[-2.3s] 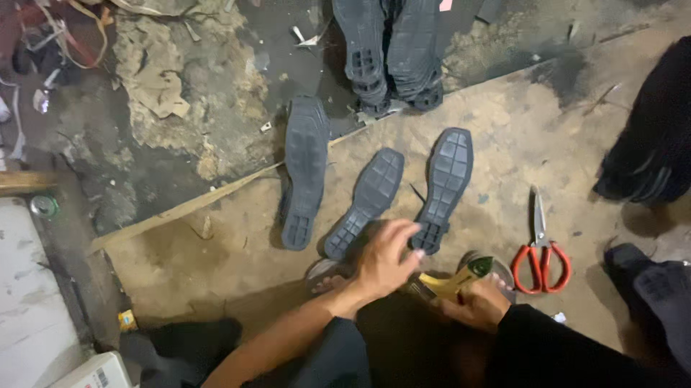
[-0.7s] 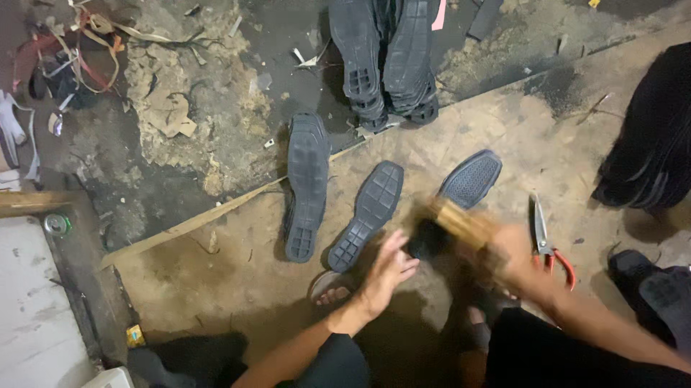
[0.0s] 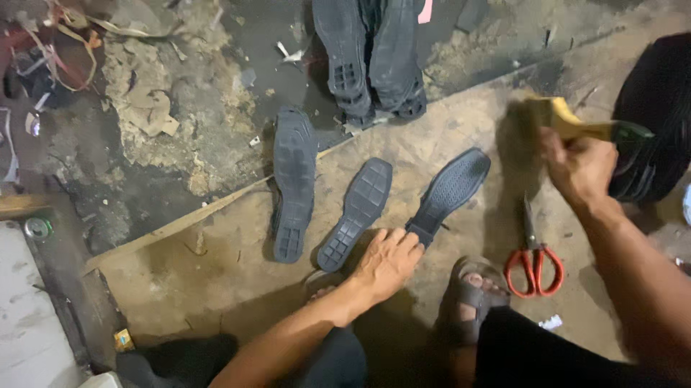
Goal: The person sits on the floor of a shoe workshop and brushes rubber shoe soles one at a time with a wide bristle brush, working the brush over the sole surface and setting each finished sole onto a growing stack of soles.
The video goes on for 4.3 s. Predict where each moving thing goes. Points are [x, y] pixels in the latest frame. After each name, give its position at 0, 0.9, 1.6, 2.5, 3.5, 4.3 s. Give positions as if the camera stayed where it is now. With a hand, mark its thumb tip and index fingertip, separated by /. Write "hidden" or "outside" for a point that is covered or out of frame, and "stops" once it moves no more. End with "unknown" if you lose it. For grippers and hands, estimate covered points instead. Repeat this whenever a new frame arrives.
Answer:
wide yellow brush with green handle tip: [578, 125] [516, 109] [402, 280] [482, 215] [498, 142] [415, 255]
black rubber shoe sole: [443, 203] [402, 199] [358, 205] [348, 207] stops
black rubber shoe sole: [294, 185] [294, 185] [294, 185] [296, 182] [409, 204] [422, 189]
left hand: [414, 264]/[421, 247] [365, 250]/[369, 233] [342, 259]/[344, 223] [309, 241]/[297, 219] [381, 267]/[375, 245] [365, 239]/[383, 238]
right hand: [532, 145]/[543, 157] [493, 136]/[495, 130] [415, 274]/[401, 256] [472, 227]/[466, 217] [474, 161]/[473, 158] [427, 264]/[430, 264]

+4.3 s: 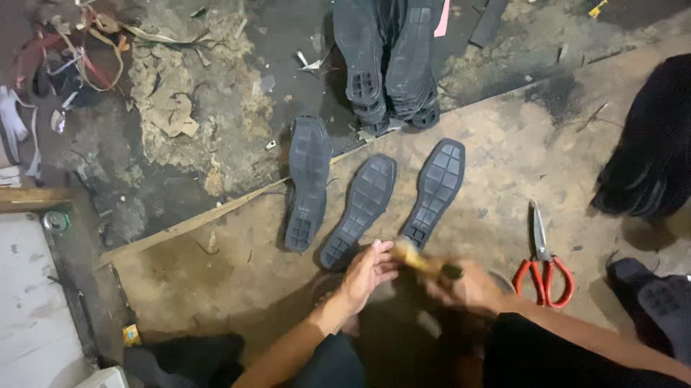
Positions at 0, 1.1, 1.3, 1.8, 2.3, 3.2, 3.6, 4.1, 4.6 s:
wide yellow brush with green handle tip: [423, 264] [428, 247] [447, 251] [580, 202] [439, 241] [446, 307] [431, 258] [546, 186] [453, 223]
black rubber shoe sole: [432, 198] [433, 197] [432, 197] [447, 214] [448, 212] [455, 212] [430, 217] [361, 210] [363, 206]
left hand: [374, 245]/[391, 246] [383, 302]/[398, 274] [390, 292]/[404, 265] [412, 242]/[413, 223] [394, 290]/[404, 254] [421, 268]/[426, 235] [392, 262]/[395, 249] [332, 262]/[326, 240] [352, 264]/[344, 235]
right hand: [435, 274]/[438, 273] [453, 256]/[438, 237] [441, 267]/[447, 268] [561, 194]/[547, 207] [455, 240]/[451, 230] [447, 314]/[452, 305] [442, 264]/[436, 256] [527, 189]/[533, 181] [453, 248]/[447, 238]

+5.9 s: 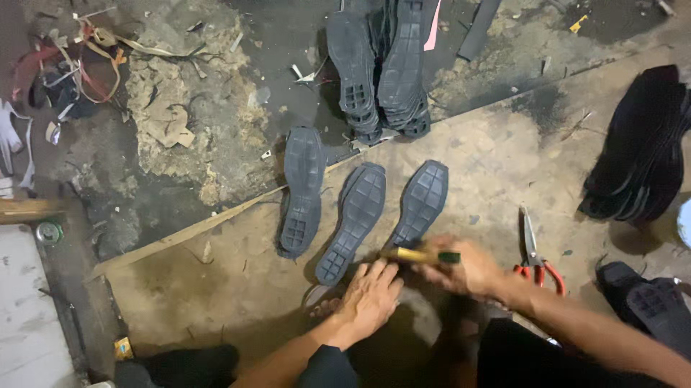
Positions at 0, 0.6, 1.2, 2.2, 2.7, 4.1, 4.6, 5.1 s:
wide yellow brush with green handle tip: [417, 255] [424, 264] [427, 255] [433, 276] [535, 235] hidden hidden hidden
black rubber shoe sole: [417, 213] [421, 208] [429, 202] [425, 212] [450, 209] [435, 179] [434, 186] [433, 193]
left hand: [395, 304]/[398, 282] [377, 266]/[375, 250] [372, 255]/[380, 246] [393, 300]/[398, 282] [407, 251]/[411, 229] [397, 261]/[402, 236] unknown
right hand: [436, 246]/[425, 246] [428, 261]/[426, 256] [426, 279]/[425, 272] [436, 288]/[436, 281] [513, 235]/[504, 249] unknown

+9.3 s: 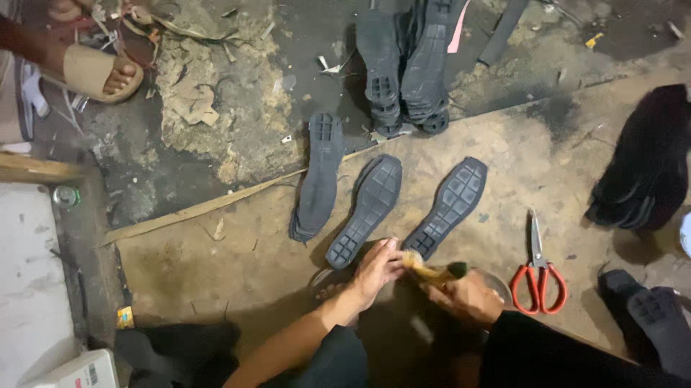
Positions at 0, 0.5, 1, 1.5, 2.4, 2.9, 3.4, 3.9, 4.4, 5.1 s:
wide yellow brush with green handle tip: [430, 272] [457, 246] [461, 251] [443, 241] [546, 224] [466, 197] [434, 291] [426, 299] [505, 204] [439, 301]
black rubber shoe sole: [445, 209] [452, 209] [452, 207] [451, 211] [465, 207] [427, 229] [431, 224] [364, 209] [364, 216] [364, 216]
black rubber shoe sole: [320, 176] [320, 176] [320, 176] [320, 176] [320, 176] [320, 176] [320, 176] [320, 176] [322, 173] [389, 157]
left hand: [388, 245]/[397, 242] [387, 247]/[398, 243] [387, 247]/[399, 243] [406, 299]/[411, 280] [426, 259]/[431, 235] [388, 267]/[394, 260] [394, 253]/[403, 255] [353, 271]/[345, 258] [332, 169]/[313, 136] [344, 187]/[333, 158]
right hand: [435, 268]/[440, 266] [440, 271]/[441, 272] [438, 275]/[443, 280] [456, 242]/[450, 238] [527, 228]/[526, 239] [462, 215]/[456, 209] [429, 306]/[430, 290] [430, 308]/[429, 300] [495, 216]/[495, 213] [434, 320]/[435, 309]

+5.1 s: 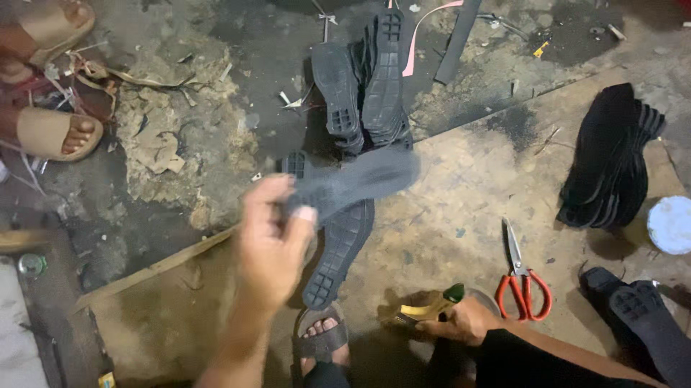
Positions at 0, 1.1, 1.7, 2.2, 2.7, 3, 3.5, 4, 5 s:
wide yellow brush with green handle tip: [428, 310] [429, 282] [429, 297] [447, 200] [426, 257] [523, 154] [562, 182] [431, 245] [481, 250]
black rubber shoe sole: [348, 183] [428, 223] [428, 220] [423, 224] [426, 220] [424, 221] [443, 220] [416, 222] [420, 215]
left hand: [311, 216]/[297, 189] [382, 266]/[387, 261] [378, 260]/[386, 257] [387, 307]/[396, 286] [386, 310]/[391, 293] [398, 293]/[399, 277] [408, 247]/[411, 229] [390, 300]/[395, 277] [405, 276]/[404, 246]
right hand: [424, 332]/[424, 319] [436, 283]/[436, 279] [430, 308]/[430, 300] [458, 213]/[460, 209] [436, 273]/[429, 265] [497, 170]/[505, 168] [542, 189]/[546, 195] [442, 247]/[436, 236] [461, 268]/[457, 258]

